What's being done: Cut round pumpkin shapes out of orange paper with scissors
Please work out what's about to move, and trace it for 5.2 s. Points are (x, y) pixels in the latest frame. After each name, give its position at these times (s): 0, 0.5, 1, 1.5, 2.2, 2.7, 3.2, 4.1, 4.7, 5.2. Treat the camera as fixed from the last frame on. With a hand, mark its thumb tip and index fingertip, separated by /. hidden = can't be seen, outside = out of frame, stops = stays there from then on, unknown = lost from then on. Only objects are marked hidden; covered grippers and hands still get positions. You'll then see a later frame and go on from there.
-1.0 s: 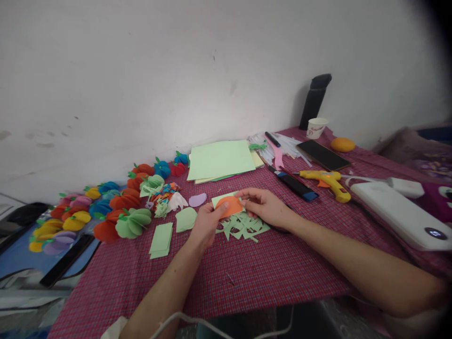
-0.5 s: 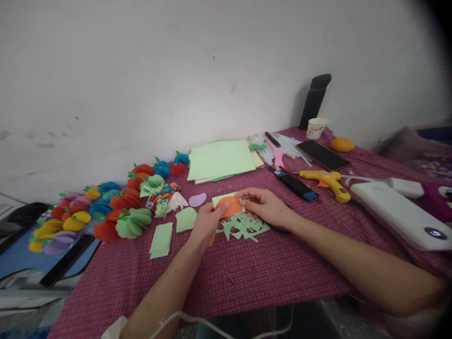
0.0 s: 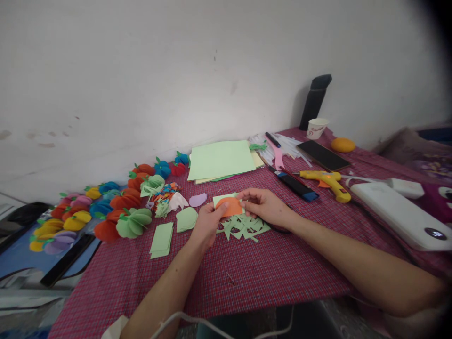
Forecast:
orange paper template with green paper stack: (228, 205) (228, 205) (230, 206) (233, 201) (232, 210) (233, 224) (227, 215) stops
left hand: (229, 203)/(232, 202) (229, 203)/(233, 202) (228, 201)/(234, 202) (221, 197)/(231, 203) (232, 206)/(231, 201) (241, 222)/(240, 222) (230, 206)/(234, 208) (234, 206)/(237, 206) (236, 209)/(238, 205) (235, 208)/(235, 207)
right hand: (241, 204)/(236, 201) (240, 203)/(240, 204) (240, 211)/(242, 217) (243, 206)/(245, 210) (242, 214)/(244, 218) (244, 226)/(247, 230) (239, 229)/(239, 234) (237, 229)/(236, 235) stops

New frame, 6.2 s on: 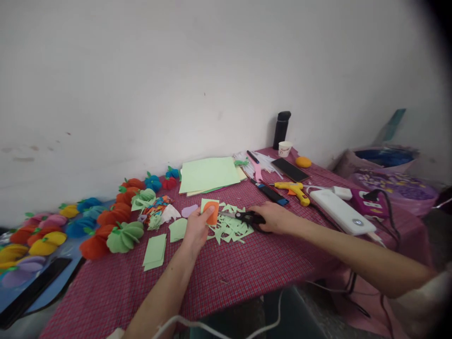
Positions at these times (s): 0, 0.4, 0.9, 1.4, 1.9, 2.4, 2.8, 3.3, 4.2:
black-handled scissors: (244, 217) (248, 208) (236, 213) (236, 214) (235, 214) (235, 215) (235, 215) (237, 215) (242, 215)
right hand: (257, 225)/(250, 213) (256, 228)/(244, 212) (245, 222)/(236, 222) (246, 222)/(235, 222) (245, 222)/(235, 223) (244, 223)/(235, 223) (244, 223)/(236, 223) (245, 223)/(236, 222) (249, 225)/(238, 220)

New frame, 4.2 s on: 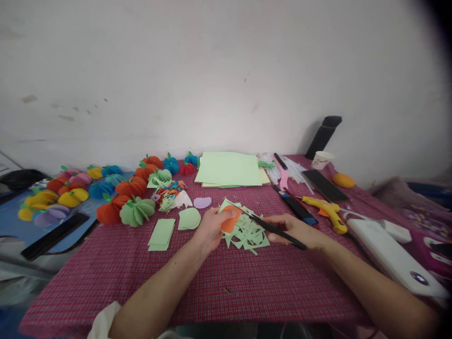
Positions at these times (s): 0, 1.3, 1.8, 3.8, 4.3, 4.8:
orange paper template with green paper stack: (230, 218) (233, 222) (235, 228) (237, 239) (238, 237) (238, 243)
black-handled scissors: (266, 226) (265, 227) (271, 229) (294, 232) (261, 216) (247, 216)
left hand: (236, 214)/(237, 212) (240, 219)/(242, 218) (243, 225)/(246, 222) (247, 237)/(245, 236) (247, 236)/(246, 229) (247, 241)/(246, 226)
right hand: (270, 239)/(256, 228) (270, 239)/(256, 231) (277, 243)/(262, 236) (303, 246)/(282, 232) (253, 234)/(254, 217) (242, 234)/(241, 217)

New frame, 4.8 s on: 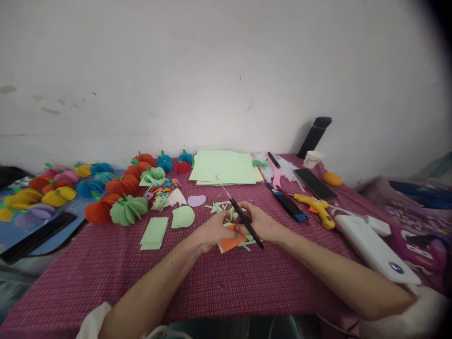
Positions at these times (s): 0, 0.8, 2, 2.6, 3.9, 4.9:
orange paper template with green paper stack: (231, 239) (228, 201) (215, 201) (218, 204) stops
black-handled scissors: (240, 213) (253, 190) (271, 230) (255, 232) (247, 229) (246, 228)
left hand: (240, 237)/(239, 223) (235, 207)/(234, 200) (219, 199)/(218, 198) (224, 203)/(223, 202) stops
right hand: (236, 231)/(235, 214) (239, 202)/(246, 192) (271, 246)/(259, 236) (254, 243)/(247, 241) (243, 241)/(239, 235) (241, 241)/(237, 235)

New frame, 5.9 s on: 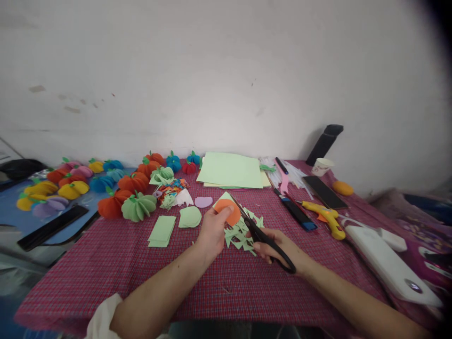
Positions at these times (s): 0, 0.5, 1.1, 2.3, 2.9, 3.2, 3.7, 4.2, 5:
orange paper template with green paper stack: (227, 210) (228, 212) (233, 215) (237, 221) (239, 226) (240, 227) stops
black-handled scissors: (257, 232) (261, 234) (264, 234) (271, 234) (272, 236) (270, 236) (270, 235) (272, 235) (275, 237)
left hand: (234, 208)/(233, 207) (236, 210)/(235, 209) (240, 214)/(240, 213) (244, 220)/(244, 219) (248, 227)/(248, 226) (248, 228)/(249, 227) (249, 228)/(249, 227) (248, 229)/(249, 228) (249, 232)/(249, 231)
right hand: (254, 245)/(248, 239) (260, 247)/(252, 239) (264, 249)/(254, 240) (272, 248)/(262, 242) (275, 252)/(261, 244) (273, 251)/(264, 247) (274, 250)/(267, 248) (275, 250)/(268, 248) (280, 253)/(267, 246)

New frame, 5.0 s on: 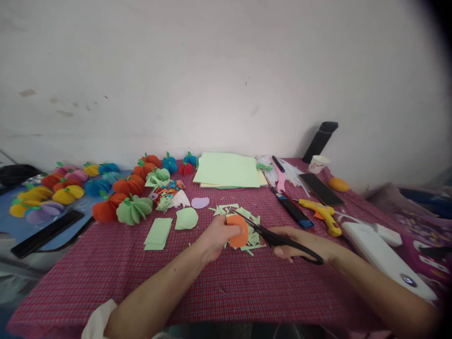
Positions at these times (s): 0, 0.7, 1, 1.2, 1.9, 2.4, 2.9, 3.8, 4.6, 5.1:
black-handled scissors: (270, 236) (303, 239) (281, 221) (259, 215) (258, 212) (260, 210) (283, 226) (283, 247) (272, 243) (271, 243)
left hand: (244, 232)/(245, 231) (243, 229)/(244, 228) (243, 231)/(244, 230) (243, 232)/(245, 231) (249, 231)/(249, 227) (243, 218)/(243, 220) (235, 214)/(232, 219) (241, 220)/(234, 223) (244, 225)/(237, 228) (244, 225)/(237, 227)
right hand: (276, 253)/(263, 245) (309, 257)/(294, 246) (269, 238)/(269, 220) (253, 233)/(254, 214) (248, 229)/(252, 212) (248, 228)/(253, 211) (280, 243)/(268, 229) (288, 264)/(274, 257) (274, 260)/(263, 253) (275, 260)/(265, 254)

